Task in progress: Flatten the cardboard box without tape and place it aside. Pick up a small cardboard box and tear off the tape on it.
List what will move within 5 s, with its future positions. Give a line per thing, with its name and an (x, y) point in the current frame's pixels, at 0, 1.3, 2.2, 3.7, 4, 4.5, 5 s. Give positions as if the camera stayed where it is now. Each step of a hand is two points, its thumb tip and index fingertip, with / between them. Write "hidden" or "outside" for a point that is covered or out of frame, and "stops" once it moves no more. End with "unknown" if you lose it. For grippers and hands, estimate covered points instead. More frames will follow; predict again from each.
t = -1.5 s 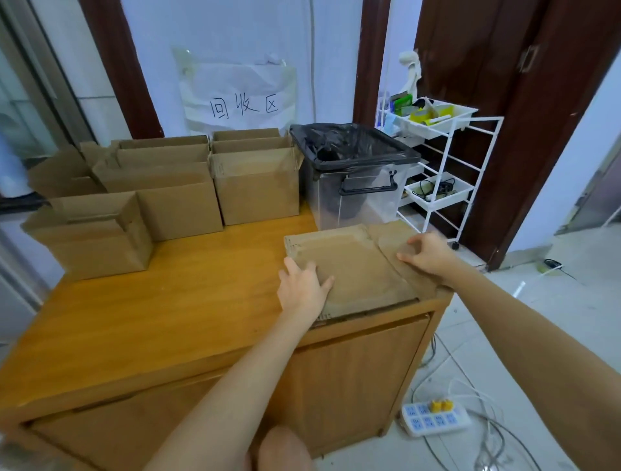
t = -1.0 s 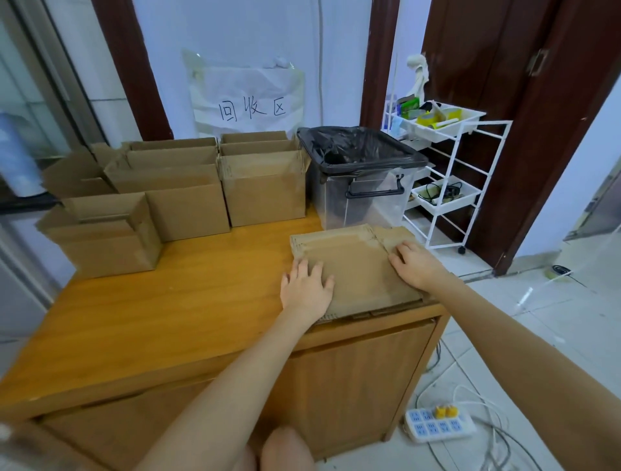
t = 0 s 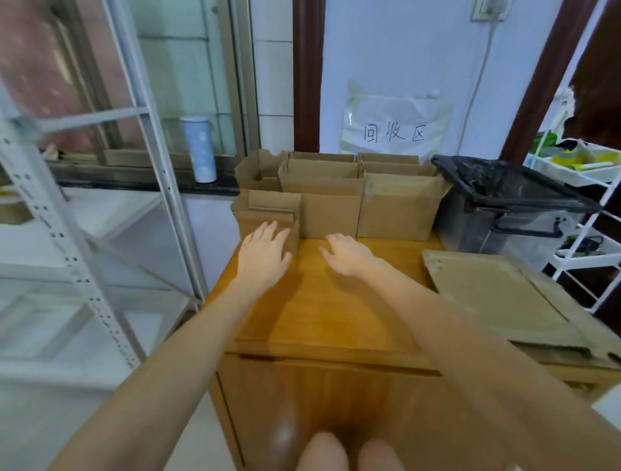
small cardboard box: (269, 219) (288, 228) (364, 272) (347, 293) (351, 296) (356, 300) (357, 301)
strip of clear packing tape: hidden hidden (367, 253) (344, 274) (349, 277) (359, 284) (359, 284)
left hand: (288, 245)/(286, 224) (272, 261)/(254, 231) (361, 274)/(333, 224) (357, 312)/(312, 277) (360, 316)/(320, 284) (342, 303)/(343, 290) (344, 303)/(345, 291)
right hand: (320, 246)/(327, 236) (301, 260)/(321, 225) (401, 242)/(405, 277) (348, 285)/(344, 265) (354, 305)/(349, 273) (367, 307)/(359, 280) (364, 301)/(374, 296)

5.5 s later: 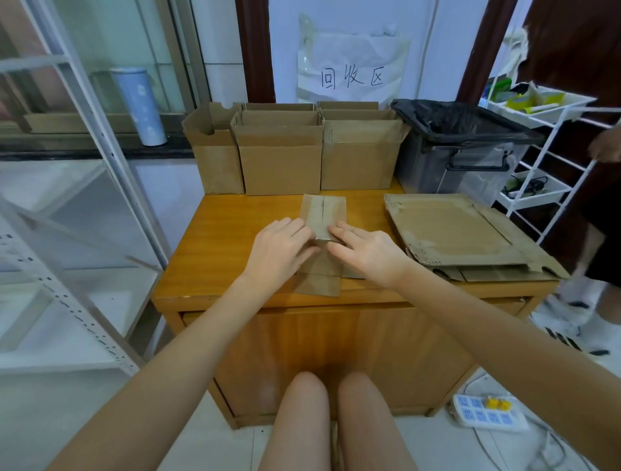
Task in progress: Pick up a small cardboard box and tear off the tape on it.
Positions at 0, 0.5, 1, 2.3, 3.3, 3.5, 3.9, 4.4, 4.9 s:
strip of clear packing tape: (323, 228) (323, 228) (323, 228) (322, 233) (322, 234) (321, 234) (322, 235) (322, 236) (310, 237)
left hand: (316, 249)/(307, 239) (317, 247)/(307, 238) (316, 247)/(308, 238) (305, 244)/(304, 239) (305, 243)/(313, 229) (312, 246)/(309, 232) (304, 249)/(309, 231) (291, 238)/(310, 230) (302, 267)/(290, 232)
right hand: (350, 258)/(335, 244) (331, 248)/(334, 240) (341, 247)/(334, 244) (319, 233)/(326, 232) (338, 247)/(322, 232) (328, 262)/(324, 230) (342, 256)/(328, 232) (350, 249)/(326, 231) (310, 247)/(324, 233)

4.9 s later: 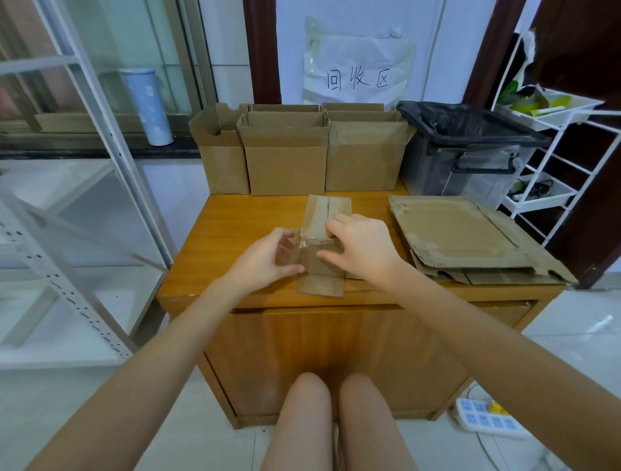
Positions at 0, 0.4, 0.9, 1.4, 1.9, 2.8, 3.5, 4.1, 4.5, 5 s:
strip of clear packing tape: (314, 237) (310, 239) (310, 227) (333, 232) (336, 234) (334, 226) (329, 223) (334, 220) (331, 225) (332, 228)
left hand: (306, 267)/(295, 233) (288, 240)/(283, 242) (288, 215)/(281, 214) (316, 221)/(323, 216) (317, 221)/(324, 218) (313, 217)/(320, 220) (295, 204)/(310, 216) (324, 236)/(323, 222) (334, 230)/(324, 229) (332, 222)/(321, 223)
right hand: (314, 247)/(329, 233) (324, 241)/(330, 235) (326, 238)/(327, 228) (337, 253)/(355, 242) (362, 251)/(359, 251) (360, 214)/(343, 217) (352, 197)/(342, 214) (336, 204)/(341, 203) (332, 216)/(334, 211) (334, 237)/(329, 225)

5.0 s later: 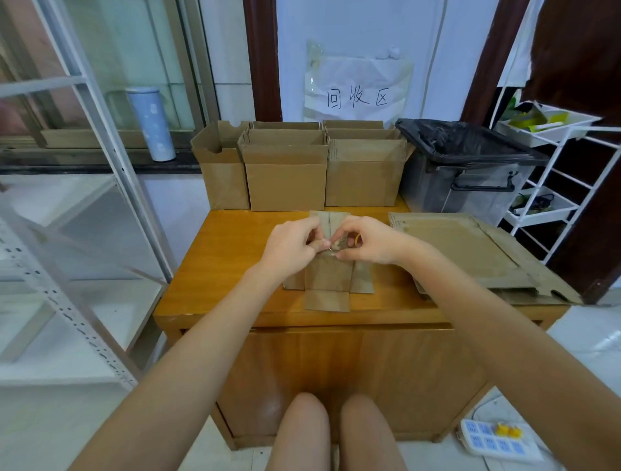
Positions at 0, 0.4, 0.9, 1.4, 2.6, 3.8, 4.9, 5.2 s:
left hand: (331, 241)/(320, 242) (331, 234)/(320, 236) (329, 264)/(328, 239) (312, 268)/(323, 230) (311, 270)/(323, 233) (320, 264)/(319, 235) (332, 246)/(327, 230) (335, 254)/(325, 233)
right hand: (332, 256)/(327, 244) (323, 271)/(330, 219) (316, 271)/(326, 242) (313, 269)/(329, 231) (318, 262)/(328, 232) (324, 277)/(327, 234) (331, 246)/(325, 221) (331, 266)/(331, 239)

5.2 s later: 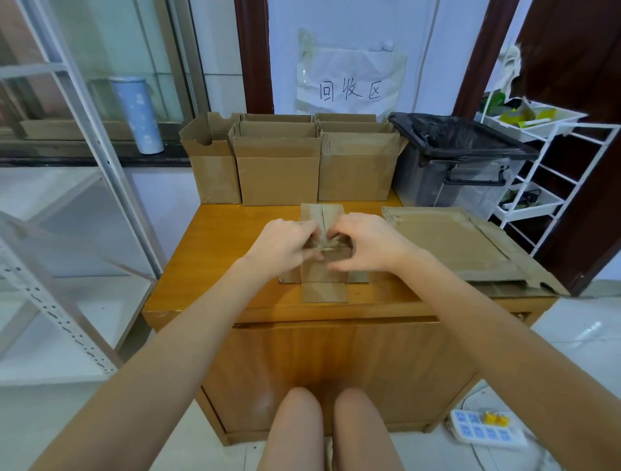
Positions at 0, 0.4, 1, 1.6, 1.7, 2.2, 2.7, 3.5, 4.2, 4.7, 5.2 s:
strip of clear packing tape: (325, 241) (324, 240) (323, 224) (324, 233) (324, 232) (323, 231) (323, 232) (322, 231) (325, 224) (326, 225) (330, 220)
left hand: (328, 248)/(318, 227) (326, 233)/(319, 225) (324, 219)/(315, 214) (332, 237)/(323, 234) (329, 238)/(322, 228) (318, 238)/(323, 224) (327, 234)/(326, 227) (329, 228)/(320, 227) (321, 223)/(322, 211) (323, 214)/(328, 223) (331, 226)/(325, 208)
right hand: (324, 260)/(325, 233) (325, 238)/(325, 235) (331, 219)/(321, 215) (326, 234)/(322, 230) (326, 230)/(325, 230) (329, 231)/(333, 228) (328, 232)/(326, 228) (318, 239)/(319, 234) (320, 235)/(320, 216) (332, 221)/(323, 220) (339, 207)/(330, 210)

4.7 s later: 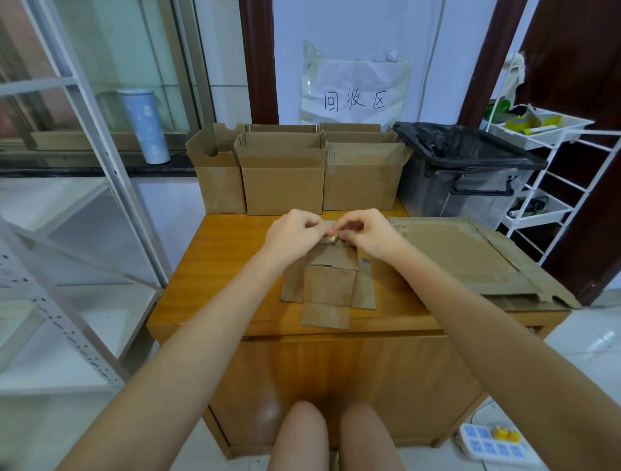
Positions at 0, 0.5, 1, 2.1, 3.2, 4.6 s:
strip of clear packing tape: (331, 237) (335, 231) (330, 234) (354, 226) (345, 242) (354, 244)
left hand: (328, 226)/(333, 235) (337, 238)/(330, 219) (329, 234)/(325, 225) (312, 240)/(327, 246) (339, 246)/(330, 225) (340, 250)/(332, 234)
right hand: (338, 232)/(328, 232) (345, 218)/(336, 222) (325, 224)/(327, 234) (349, 221)/(357, 215) (340, 239)/(347, 242) (341, 229)/(342, 232)

